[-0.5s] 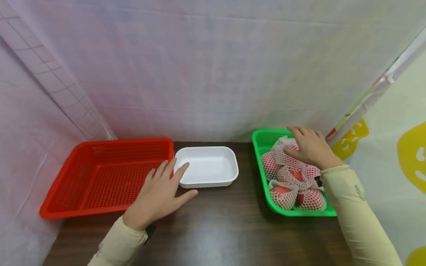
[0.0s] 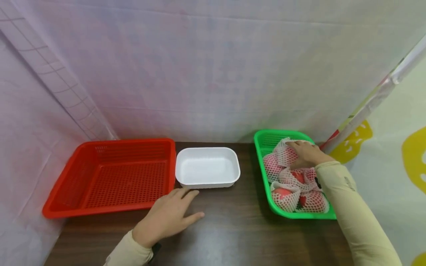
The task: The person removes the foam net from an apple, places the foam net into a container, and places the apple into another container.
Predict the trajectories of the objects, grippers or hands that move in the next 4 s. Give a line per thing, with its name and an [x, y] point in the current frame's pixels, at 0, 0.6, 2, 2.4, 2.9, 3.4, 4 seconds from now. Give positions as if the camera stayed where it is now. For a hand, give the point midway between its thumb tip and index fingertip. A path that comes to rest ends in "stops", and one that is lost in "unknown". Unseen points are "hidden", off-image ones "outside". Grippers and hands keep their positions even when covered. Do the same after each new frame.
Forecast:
red apple: [292, 155] [289, 154] [223, 228] [222, 232] [214, 238] [210, 234] [202, 227]
white foam net: [288, 153] [286, 152] [220, 228] [219, 233] [213, 239] [211, 235] [219, 231]
left hand: [199, 202] [204, 218] [203, 225] [205, 238] [215, 235] [205, 232] [200, 224]
right hand: [284, 154] [284, 153] [219, 225] [216, 231] [210, 237] [214, 232] [232, 231]

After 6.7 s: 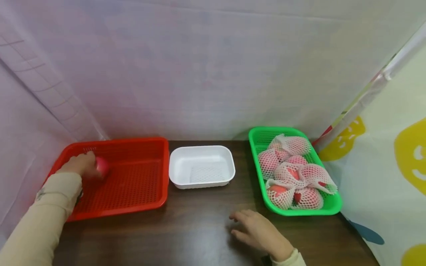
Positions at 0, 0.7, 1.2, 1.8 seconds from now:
left hand: [98, 169] [115, 176] [177, 236] [186, 235]
right hand: [230, 224] [231, 228] [227, 232] [279, 158]

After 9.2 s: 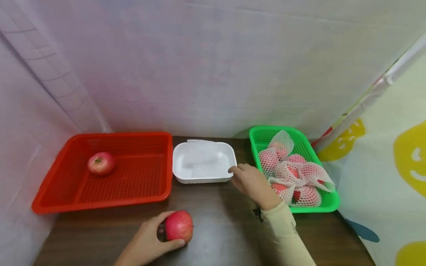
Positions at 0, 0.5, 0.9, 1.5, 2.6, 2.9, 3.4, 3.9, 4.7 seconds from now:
red apple: [179, 227] [153, 185] [131, 151] [130, 158] stops
red apple: [313, 174] [313, 174] [313, 174] [313, 174] [313, 174] [313, 174] [312, 172] [309, 172] [300, 168]
white foam net: [317, 176] [317, 176] [317, 176] [317, 176] [317, 176] [317, 176] [315, 175] [309, 173] [295, 168]
left hand: [179, 225] [155, 186] [132, 158] [128, 160] [173, 223] [177, 223] [180, 226] [182, 227] [185, 226]
right hand: [228, 174] [234, 208] [232, 216] [231, 220] [236, 216] [272, 184] [307, 161] [303, 174] [297, 166]

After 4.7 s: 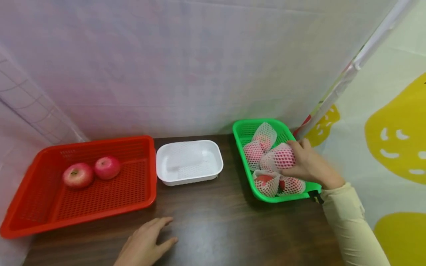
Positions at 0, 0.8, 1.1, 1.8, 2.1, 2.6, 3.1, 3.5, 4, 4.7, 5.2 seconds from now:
red apple: [284, 158] [205, 236] [203, 237] [192, 240] [186, 237] [173, 236] [174, 240] [175, 240] [174, 237] [133, 161] [137, 162]
white foam net: [279, 159] [201, 239] [199, 239] [193, 243] [194, 238] [210, 188] [202, 146] [199, 155] [202, 155] stops
left hand: [175, 230] [177, 236] [181, 234] [191, 241] [182, 238] [174, 236] [175, 238] [174, 240] [175, 235] [134, 165] [137, 162]
right hand: [281, 157] [200, 233] [199, 236] [190, 238] [195, 232] [220, 184] [209, 147] [204, 162] [217, 184] [216, 215] [216, 219]

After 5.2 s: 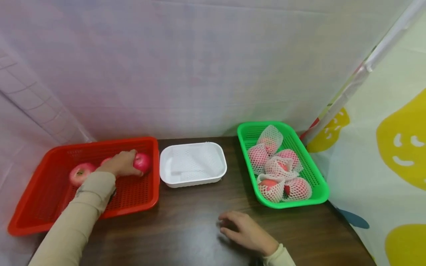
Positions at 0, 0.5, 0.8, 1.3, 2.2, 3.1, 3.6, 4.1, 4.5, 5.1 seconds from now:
red apple: [258, 155] [258, 155] [258, 155] [258, 155] [257, 156] [258, 149] [218, 226] [208, 236] [196, 242] [183, 236]
white foam net: [258, 157] [258, 157] [258, 157] [258, 157] [256, 159] [255, 152] [216, 229] [205, 239] [195, 246] [198, 235]
left hand: [140, 163] [136, 169] [142, 203] [160, 234] [164, 240] [172, 237] [177, 239] [190, 237] [196, 242] [184, 234]
right hand: [218, 224] [215, 226] [212, 227] [212, 229] [253, 154] [256, 151] [218, 222] [206, 233] [195, 241] [210, 228]

